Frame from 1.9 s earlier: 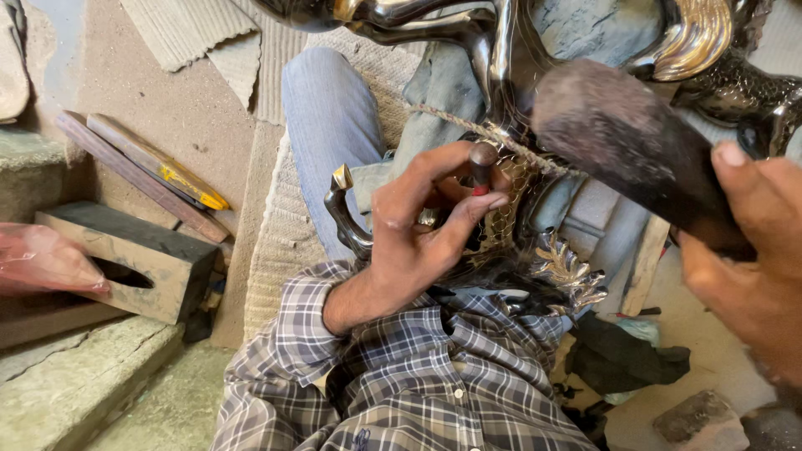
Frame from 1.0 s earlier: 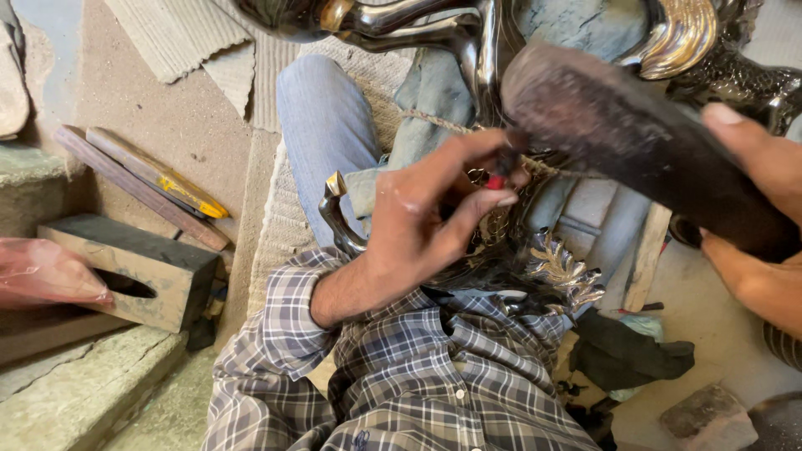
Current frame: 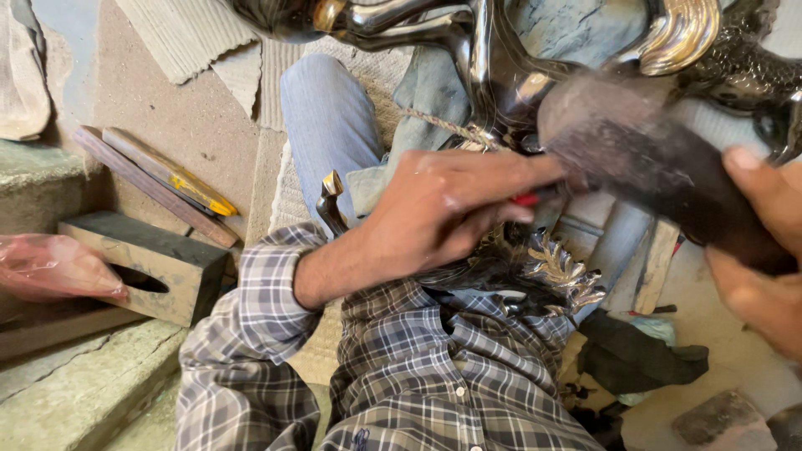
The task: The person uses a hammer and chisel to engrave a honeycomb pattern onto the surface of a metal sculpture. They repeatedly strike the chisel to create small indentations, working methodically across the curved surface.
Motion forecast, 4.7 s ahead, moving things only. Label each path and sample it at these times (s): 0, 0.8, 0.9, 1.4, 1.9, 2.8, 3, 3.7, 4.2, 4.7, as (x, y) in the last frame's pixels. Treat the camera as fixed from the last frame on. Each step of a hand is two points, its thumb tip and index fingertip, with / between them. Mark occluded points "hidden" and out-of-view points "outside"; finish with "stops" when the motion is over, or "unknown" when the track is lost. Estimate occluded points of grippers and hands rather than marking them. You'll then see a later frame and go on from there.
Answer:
small metal chisel with red band: (536, 195) (558, 243) (558, 248) (565, 242) (557, 237) (543, 163) (571, 197) (558, 240) (561, 222) (499, 161)
dark wooden mallet stick: (664, 169) (657, 279) (723, 326) (721, 335) (664, 291) (676, 264) (668, 271) (656, 340) (665, 300) (649, 195)
left hand: (522, 203)/(562, 171) (530, 250)/(570, 238) (525, 253)/(593, 246) (537, 252)/(616, 247) (518, 236)/(595, 232) (529, 175)/(575, 125) (556, 192)/(612, 187) (532, 248)/(595, 250) (531, 225)/(562, 211) (494, 184)/(499, 123)
right hand: (686, 247)/(705, 214) (629, 295)/(691, 281) (631, 293)/(669, 286) (642, 303)/(753, 312) (637, 298)/(712, 307) (583, 279)/(627, 268) (579, 287)/(623, 278) (594, 312)/(700, 334) (591, 293)/(679, 281) (633, 243)/(699, 219)

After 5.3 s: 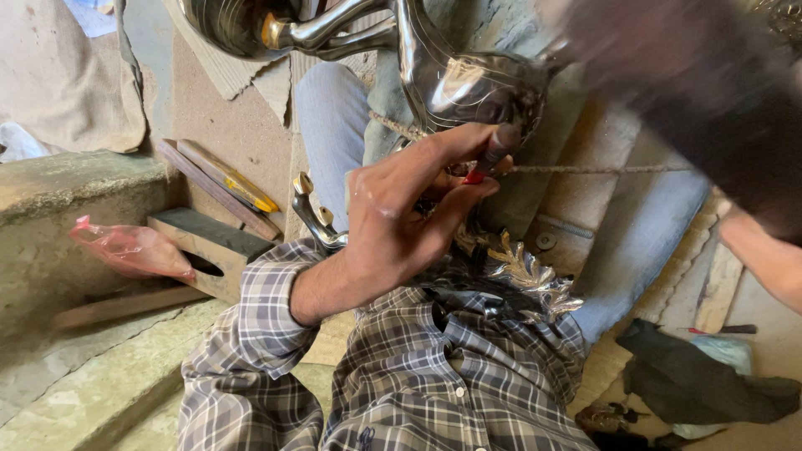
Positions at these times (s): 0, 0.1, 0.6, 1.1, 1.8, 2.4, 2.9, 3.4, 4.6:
small metal chisel with red band: (487, 162) (482, 172) (507, 175) (555, 211) (498, 125) (468, 82) (439, 98) (514, 146) (513, 165)
dark wooden mallet stick: (702, 100) (638, 144) (712, 129) (678, 228) (720, 241) (667, 71) (717, 71) (726, 220) (724, 144)
thin twisted rope: (533, 169) (533, 169) (533, 169) (533, 169) (533, 169) (521, 147) (532, 59) (540, 77) (540, 77)
left hand: (483, 185)/(484, 137) (491, 183)/(482, 126) (497, 193)/(522, 143) (519, 225)/(590, 187) (420, 117)/(479, 109) (404, 92)/(452, 58) (427, 101)/(437, 72) (511, 176)/(532, 101) (494, 186)/(527, 131)
right hand: (719, 172)/(752, 150) (720, 175)/(746, 161) (717, 226)/(731, 214) (638, 279)/(716, 229) (626, 257)/(675, 242) (611, 135)/(665, 99) (638, 133)/(720, 94) (639, 241)/(696, 219) (672, 248)/(698, 197)

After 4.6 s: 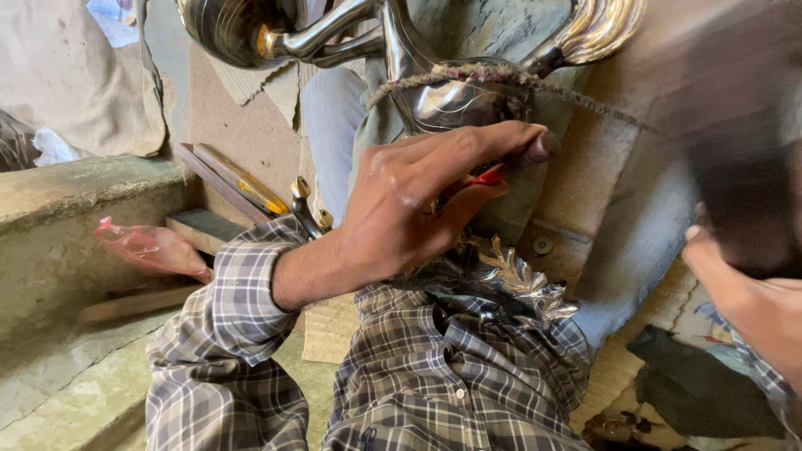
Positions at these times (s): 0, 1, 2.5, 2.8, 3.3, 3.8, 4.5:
small metal chisel with red band: (508, 167) (557, 219) (561, 215) (568, 205) (481, 159) (510, 165) (549, 242)
dark wooden mallet stick: (739, 144) (707, 250) (710, 287) (724, 251) (674, 181) (687, 158) (658, 292)
left hand: (492, 187)/(519, 133) (521, 221)/(590, 202) (510, 204)/(598, 192) (487, 183)/(580, 171) (469, 182)/(470, 137) (492, 178)/(514, 139) (516, 240)/(587, 239)
right hand: (684, 253)/(711, 199) (611, 281)/(708, 249) (622, 285)/(746, 276) (643, 277)/(764, 253) (667, 243)/(741, 193) (750, 233)/(723, 197) (587, 327)/(682, 300)

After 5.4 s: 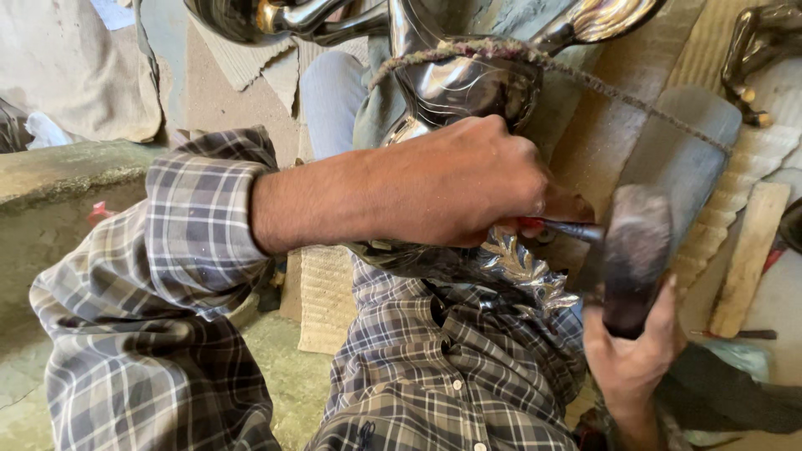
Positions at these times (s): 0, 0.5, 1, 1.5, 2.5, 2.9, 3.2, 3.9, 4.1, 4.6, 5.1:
small metal chisel with red band: (555, 227) (476, 153) (461, 169) (490, 171) (550, 223) (541, 251) (530, 262) (505, 150) (503, 160) (490, 164) (538, 171)
dark wooden mallet stick: (633, 263) (688, 226) (777, 197) (705, 119) (691, 253) (659, 294) (698, 350) (710, 322) (723, 218) (780, 185) (690, 178)
left hand: (519, 230)/(519, 218) (476, 177)/(476, 116) (471, 186)/(453, 140) (479, 185)/(485, 148) (518, 217)/(545, 209) (506, 249)/(560, 243) (507, 260)/(552, 280) (499, 176)/(522, 116) (501, 181)/(519, 128) (482, 185)/(488, 136) (518, 186)/(573, 131)
right hand: (597, 304)/(672, 275) (628, 277)/(721, 245) (705, 242)/(716, 233) (697, 229)/(710, 204) (606, 286)/(697, 253) (588, 311)/(693, 302) (589, 323)/(704, 340) (635, 289)/(754, 306) (628, 267)/(740, 231) (709, 267)/(730, 247) (692, 271)/(741, 199)

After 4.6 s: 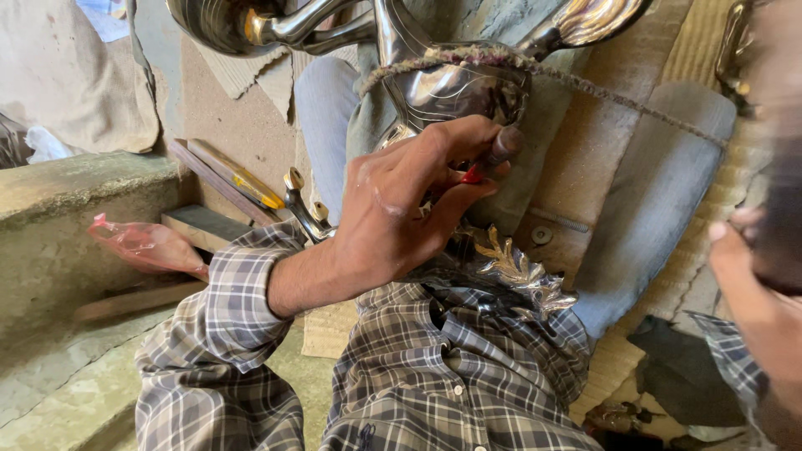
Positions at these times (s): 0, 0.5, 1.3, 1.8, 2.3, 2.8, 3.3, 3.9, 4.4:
small metal chisel with red band: (485, 164) (533, 169) (557, 207) (559, 214) (492, 153) (466, 177) (468, 183) (456, 176) (451, 189)
dark wooden mallet stick: (779, 175) (688, 171) (652, 254) (711, 270) (694, 234) (677, 158) (762, 117) (595, 125) (640, 81)
left hand: (478, 185)/(481, 136) (514, 185)/(567, 129) (522, 207)/(556, 189) (522, 234)/(532, 220) (488, 170)/(508, 117) (461, 200)/(459, 150) (467, 201)/(468, 153) (461, 195)/(447, 140) (457, 198)/(450, 152)
right hand: (711, 259)/(731, 239) (693, 265)/(740, 191) (595, 301)/(663, 265) (618, 301)/(726, 290) (624, 277)/(715, 236) (679, 232)/(737, 181) (693, 221)/(707, 202) (685, 197)/(640, 93) (705, 177)/(656, 81)

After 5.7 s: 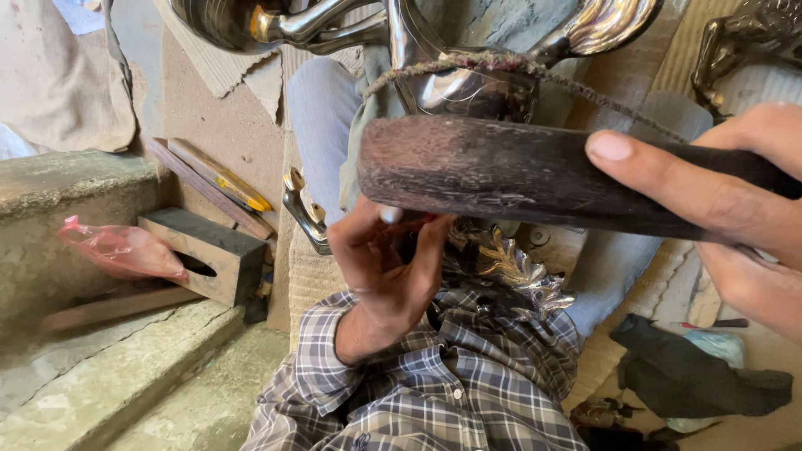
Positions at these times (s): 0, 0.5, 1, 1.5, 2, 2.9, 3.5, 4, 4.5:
small metal chisel with red band: (420, 218) (432, 208) (444, 199) (487, 183) (506, 179) (471, 176) (444, 207) hidden hidden
dark wooden mallet stick: (564, 178) (531, 175) (557, 154) (595, 156) (634, 152) (650, 194) (567, 157) (546, 198) (551, 206)
left hand: (438, 219)/(387, 207) (429, 220)/(372, 219) (450, 201)/(440, 191) (472, 199)/(498, 146) (484, 202)/(524, 143) (471, 195)/(481, 146) (451, 206)/(447, 173) (436, 224)/(398, 202) (434, 231)/(377, 219)
right hand: (713, 203)/(613, 158) (692, 247)/(643, 178) (700, 214)/(632, 144) (658, 219)/(684, 107) (635, 243)/(670, 143) (612, 253)/(666, 194) (673, 229)/(637, 170) (695, 227)/(596, 166) (686, 237)/(606, 196)

